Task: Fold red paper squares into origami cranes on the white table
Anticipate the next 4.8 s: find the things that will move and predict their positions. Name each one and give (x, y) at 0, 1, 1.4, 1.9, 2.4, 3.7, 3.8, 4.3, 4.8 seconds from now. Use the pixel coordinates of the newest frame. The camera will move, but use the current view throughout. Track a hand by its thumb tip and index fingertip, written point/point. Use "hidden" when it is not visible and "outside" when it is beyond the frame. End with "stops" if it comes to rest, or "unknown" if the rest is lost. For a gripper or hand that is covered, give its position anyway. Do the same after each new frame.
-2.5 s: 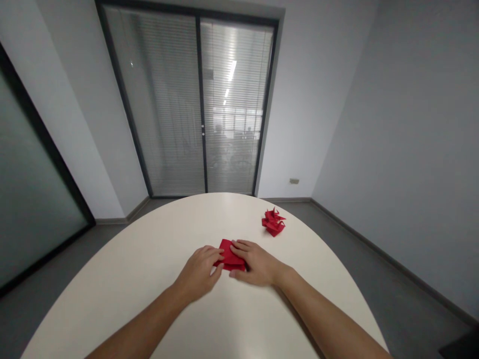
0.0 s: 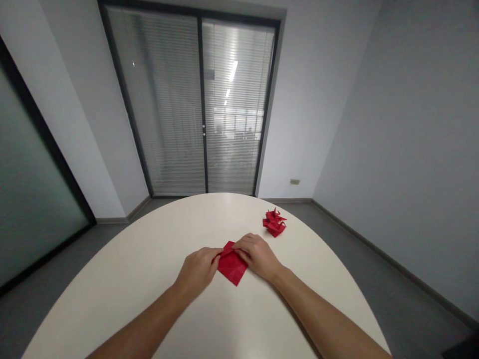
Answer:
red paper sheet: (232, 263) (224, 270) (224, 265) (224, 263) (227, 254) stops
left hand: (216, 257)/(224, 252) (214, 250)/(219, 251) (211, 247)/(210, 248) (210, 249)/(212, 248) (216, 256)/(222, 247) (223, 265)/(227, 252) stops
right hand: (238, 250)/(231, 251) (240, 241)/(234, 240) (237, 249)/(232, 245) (229, 269)/(223, 257) (228, 274)/(218, 261) (232, 266)/(221, 254) (231, 271)/(222, 250) (233, 272)/(224, 256) (234, 271)/(222, 255)

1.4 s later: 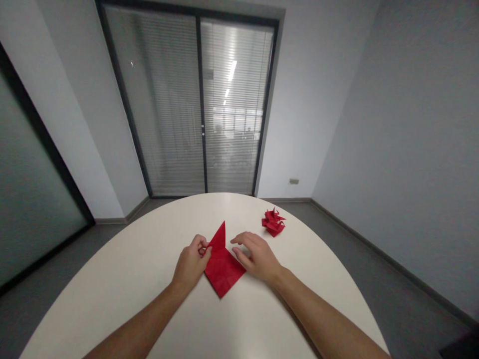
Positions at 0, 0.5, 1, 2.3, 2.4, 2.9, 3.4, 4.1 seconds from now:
red paper sheet: (222, 265) (223, 263) (225, 254) (223, 251) stops
left hand: (210, 247)/(208, 249) (209, 249)/(211, 249) (214, 256)/(220, 247) (222, 266)/(226, 253) (220, 264)/(223, 252) (222, 267)/(224, 254) (221, 265)/(224, 254) (219, 272)/(225, 270)
right hand: (235, 250)/(231, 245) (227, 270)/(222, 257) (226, 275)/(216, 262) (230, 266)/(219, 254) (230, 272)/(220, 251) (232, 273)/(222, 257) (232, 272)/(221, 256) (238, 258)/(232, 252)

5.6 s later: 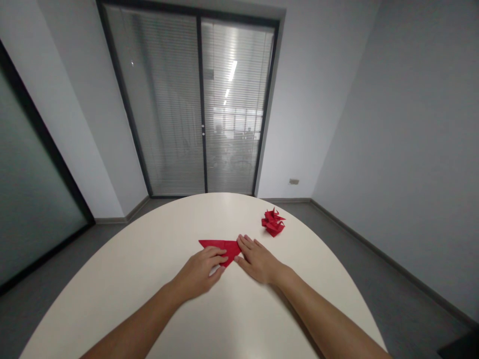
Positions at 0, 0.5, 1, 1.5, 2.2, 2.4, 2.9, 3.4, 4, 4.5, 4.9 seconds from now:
red paper sheet: (223, 249) (224, 252) (223, 254) (221, 255) (225, 263) (226, 266) (223, 258) (225, 257) (224, 256) (226, 248) (223, 253)
left hand: (223, 267)/(230, 260) (221, 260)/(226, 256) (219, 266)/(226, 254) (215, 264)/(218, 246) (216, 271)/(234, 263) (220, 273)/(235, 263) (221, 274)/(226, 255) (218, 271)/(226, 259) (212, 257)/(218, 253) (213, 257)/(217, 252) (208, 249)/(213, 245)
right hand: (235, 258)/(237, 240) (233, 267)/(232, 273) (231, 275)/(222, 250) (229, 270)/(223, 250) (232, 265)/(225, 246) (232, 274)/(224, 246) (235, 270)/(229, 244) (240, 258)/(229, 252) (236, 252)/(228, 249) (232, 250)/(232, 229) (232, 251)/(233, 226)

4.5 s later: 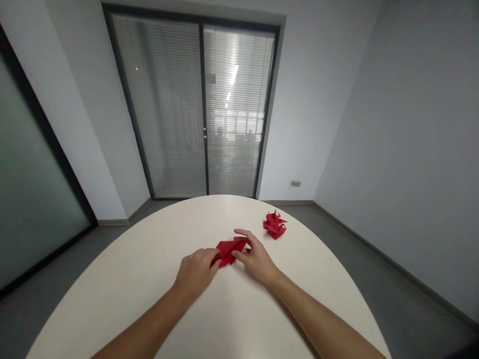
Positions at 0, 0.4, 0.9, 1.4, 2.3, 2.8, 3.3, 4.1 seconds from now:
red paper sheet: (229, 251) (226, 256) (220, 258) (223, 258) (231, 265) (227, 256) (227, 250) (228, 257)
left hand: (217, 259)/(220, 255) (212, 251)/(216, 248) (210, 249)/(214, 242) (206, 253)/(218, 248) (228, 278)/(236, 257) (227, 269)/(229, 251) (220, 264)/(222, 248) (222, 269)/(228, 252)
right hand: (234, 253)/(234, 232) (235, 254)/(235, 229) (235, 260)/(223, 241) (239, 263)/(222, 251) (234, 274)/(229, 247) (232, 274)/(230, 248) (226, 295)/(220, 263) (231, 271)/(233, 247)

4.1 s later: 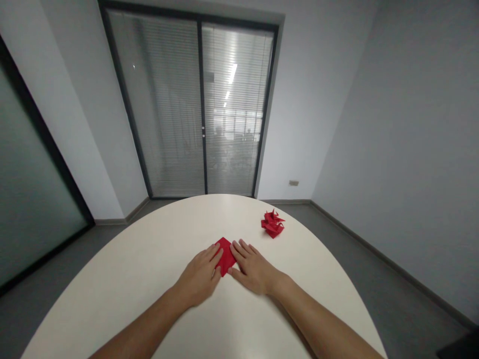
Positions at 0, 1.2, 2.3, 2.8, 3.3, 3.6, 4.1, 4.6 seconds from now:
left hand: (219, 268)/(225, 251) (223, 270)/(223, 250) (221, 271)/(227, 259) (220, 264)/(224, 264) (216, 258)/(220, 261) (216, 258)/(218, 260) (214, 263)/(225, 261) (218, 259)/(223, 253)
right hand: (228, 270)/(230, 246) (232, 270)/(227, 253) (232, 265)/(229, 251) (231, 262)/(231, 259) (236, 256)/(233, 257) (239, 256)/(231, 252) (238, 257)/(228, 256) (234, 269)/(235, 277)

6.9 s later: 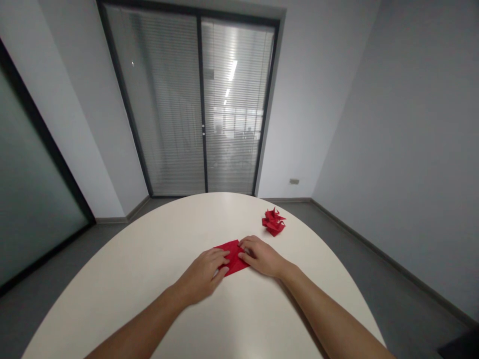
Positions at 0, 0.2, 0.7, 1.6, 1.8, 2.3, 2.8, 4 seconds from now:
left hand: (226, 269)/(232, 264) (226, 270)/(233, 262) (232, 278)/(241, 267) (224, 267)/(238, 261) (226, 268)/(238, 261) (226, 271)/(238, 264) stops
right hand: (241, 254)/(240, 254) (242, 253)/(241, 253) (244, 248)/(243, 249) (236, 263)/(236, 241) (233, 270)/(238, 240) (241, 255)/(242, 237) (242, 249)/(238, 244) (243, 251)/(241, 246)

